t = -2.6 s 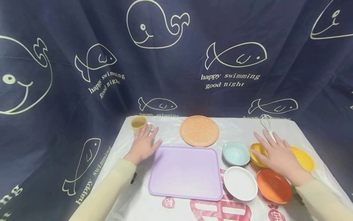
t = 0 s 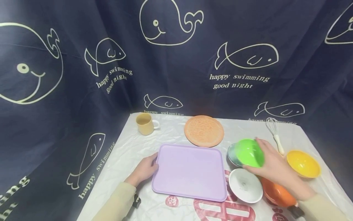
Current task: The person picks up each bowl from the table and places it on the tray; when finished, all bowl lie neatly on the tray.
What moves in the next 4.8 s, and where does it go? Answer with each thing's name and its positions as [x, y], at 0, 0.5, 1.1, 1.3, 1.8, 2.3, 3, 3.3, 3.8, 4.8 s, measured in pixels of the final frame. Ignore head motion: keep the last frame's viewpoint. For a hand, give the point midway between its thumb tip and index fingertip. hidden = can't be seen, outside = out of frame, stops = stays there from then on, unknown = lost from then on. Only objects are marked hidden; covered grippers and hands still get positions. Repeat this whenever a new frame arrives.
green bowl: [249, 153] [192, 151] [170, 148] [168, 147] stops
yellow bowl: [303, 164] [303, 164] [303, 164] [303, 164] [303, 164] [303, 164] [304, 162] [302, 162] [301, 160] [211, 160]
right hand: [254, 152] [197, 151] [173, 149] [170, 149] [169, 148] [211, 136] [313, 158] [311, 160] [309, 159] [214, 159]

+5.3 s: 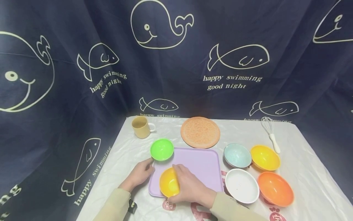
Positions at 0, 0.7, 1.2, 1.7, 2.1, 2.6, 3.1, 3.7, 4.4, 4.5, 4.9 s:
yellow bowl: [173, 183] [158, 184] stops
orange bowl: [276, 189] [276, 189] [276, 189] [276, 189] [276, 189] [277, 188] [275, 188] [279, 184] [206, 150] [200, 150] [188, 152]
right hand: [174, 182] [157, 184] [154, 185] [163, 178] [222, 172] [280, 188] [278, 190] [275, 184] [211, 151] [204, 150] [192, 152]

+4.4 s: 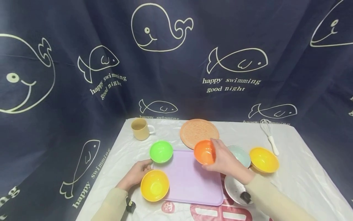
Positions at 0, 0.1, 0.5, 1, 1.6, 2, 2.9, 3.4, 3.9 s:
orange bowl: [206, 152] [199, 152] [187, 153] stops
yellow bowl: [264, 160] [264, 160] [264, 160] [264, 160] [264, 160] [264, 160] [264, 158] [263, 152] [221, 163]
right hand: [210, 153] [204, 152] [191, 154] [188, 154] [212, 150] [263, 152] [269, 159] [266, 153] [223, 163]

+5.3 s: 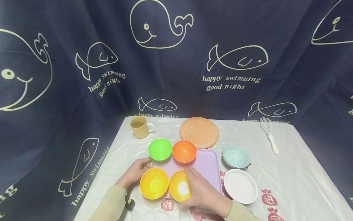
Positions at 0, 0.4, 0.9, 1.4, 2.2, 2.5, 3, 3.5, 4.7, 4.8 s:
white bowl: [240, 186] [240, 186] [241, 186] [240, 186] [229, 186] [218, 186] [213, 187] stops
right hand: [184, 186] [198, 183] [239, 189] [240, 187] [230, 187] [221, 187] [215, 189] [213, 192] [239, 157] [239, 157]

